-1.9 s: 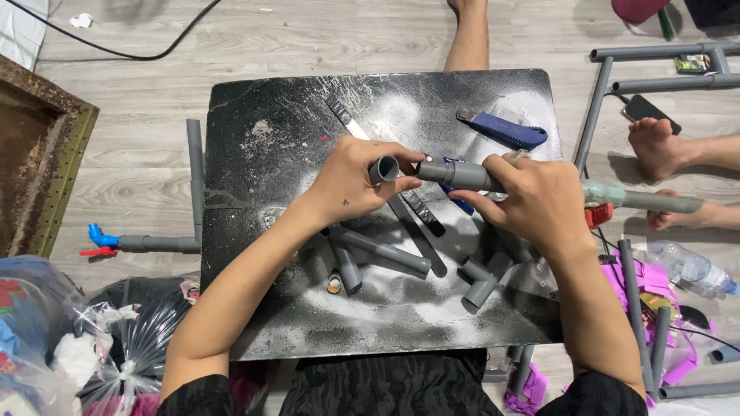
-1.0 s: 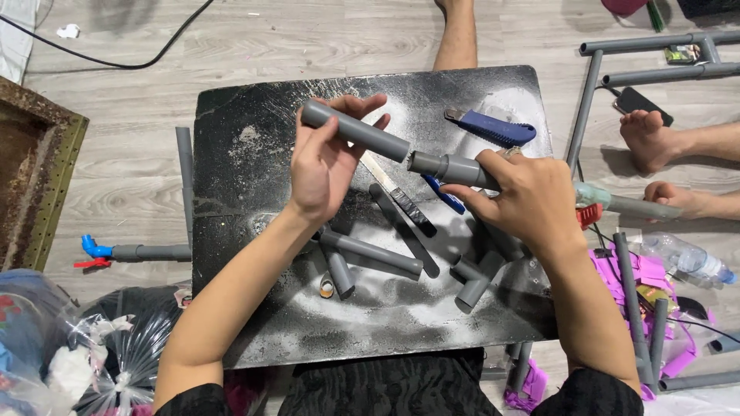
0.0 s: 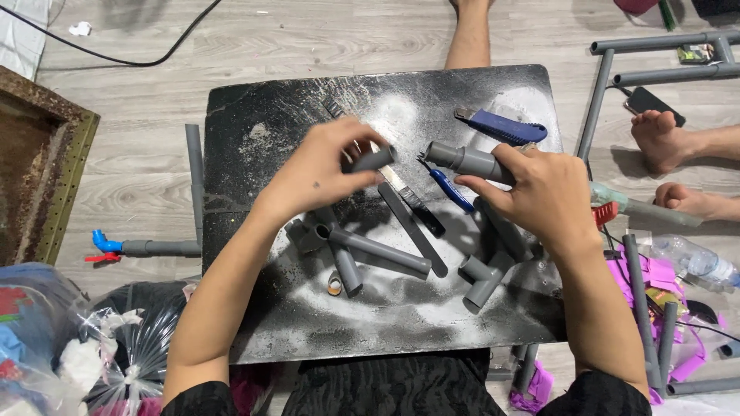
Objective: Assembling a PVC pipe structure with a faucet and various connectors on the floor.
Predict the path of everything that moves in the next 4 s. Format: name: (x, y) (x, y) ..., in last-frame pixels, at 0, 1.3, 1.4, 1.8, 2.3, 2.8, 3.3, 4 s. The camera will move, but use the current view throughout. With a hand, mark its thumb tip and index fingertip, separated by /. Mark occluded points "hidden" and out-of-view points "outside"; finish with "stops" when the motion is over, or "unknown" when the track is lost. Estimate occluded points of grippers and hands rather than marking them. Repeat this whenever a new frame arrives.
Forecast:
gray pipe assembly with red-handled valve: (562, 185) (566, 184) (565, 182) (566, 180) (573, 180) (570, 182) (573, 181) (582, 168)
short gray PVC pipe: (365, 163) (365, 200) stops
longer gray PVC pipe: (380, 251) (371, 148) (367, 129) (368, 126) (370, 136) (368, 134) (377, 155) (364, 159)
left hand: (377, 180)/(384, 148) (371, 157)/(367, 134) (361, 137)/(360, 112) (352, 133)/(354, 107) (354, 145)/(348, 118) (351, 146)/(344, 115) (356, 171)/(348, 151) (383, 163)/(390, 142)
right hand: (459, 175)/(506, 168) (467, 175)/(513, 170) (468, 176)/(510, 166) (468, 178)/(507, 162) (467, 184)/(506, 165) (469, 180)/(509, 163) (475, 188)/(513, 162) (471, 172)/(510, 162)

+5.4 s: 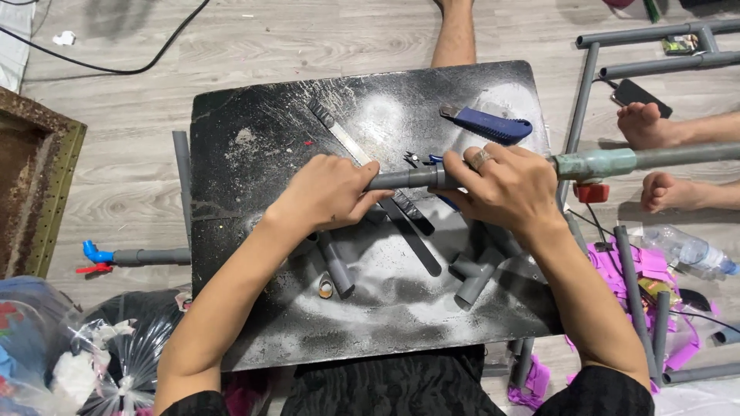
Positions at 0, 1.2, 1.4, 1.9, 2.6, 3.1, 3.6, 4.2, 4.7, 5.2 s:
gray pipe assembly with red-handled valve: (572, 166) (535, 22) (627, 9) (719, 155) outside outside (459, 127) (389, 192) (450, 72) (674, 105)
longer gray PVC pipe: (347, 185) (484, 179) (578, 181) (608, 266) outside outside (627, 187) (592, 189) (674, 141) outside
left hand: (383, 195)/(363, 177) (483, 188)/(473, 168) (404, 177)/(409, 164) (356, 182)/(361, 177) (359, 185)/(364, 183) (346, 194)/(366, 183) (343, 172)/(340, 160) (334, 165)/(317, 188) (410, 154)/(413, 131) (366, 169)/(358, 149)
right hand: (441, 175)/(459, 160) (490, 122)/(476, 136) (583, 121)/(582, 131) (644, 221)/(640, 238) outside outside (595, 194)/(588, 185) (535, 161)/(544, 180) (484, 146)/(513, 108) (620, 127)/(629, 140)

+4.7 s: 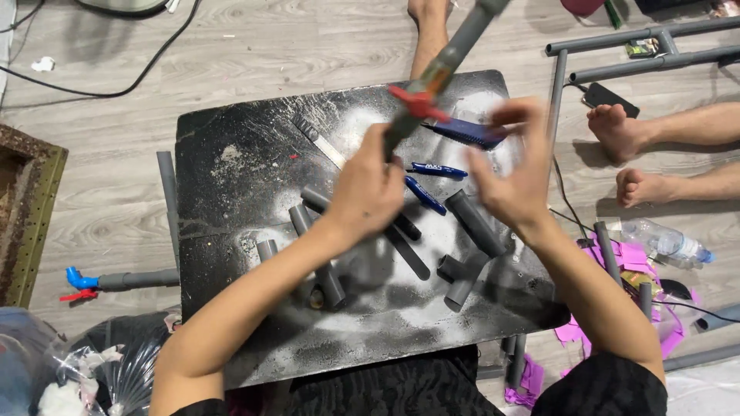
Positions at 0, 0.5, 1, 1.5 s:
gray pipe assembly with red-handled valve: (430, 83) (639, 108) (677, 149) (545, 156)
longer gray PVC pipe: (642, 143) (706, 100) outside (349, 147)
left hand: (395, 162)/(397, 141) (353, 179)/(345, 160) (334, 177)/(333, 161) (389, 148)/(385, 126)
right hand: (466, 152)/(491, 116) (592, 131)/(602, 142) (633, 157)/(640, 169) (611, 138)/(607, 146)

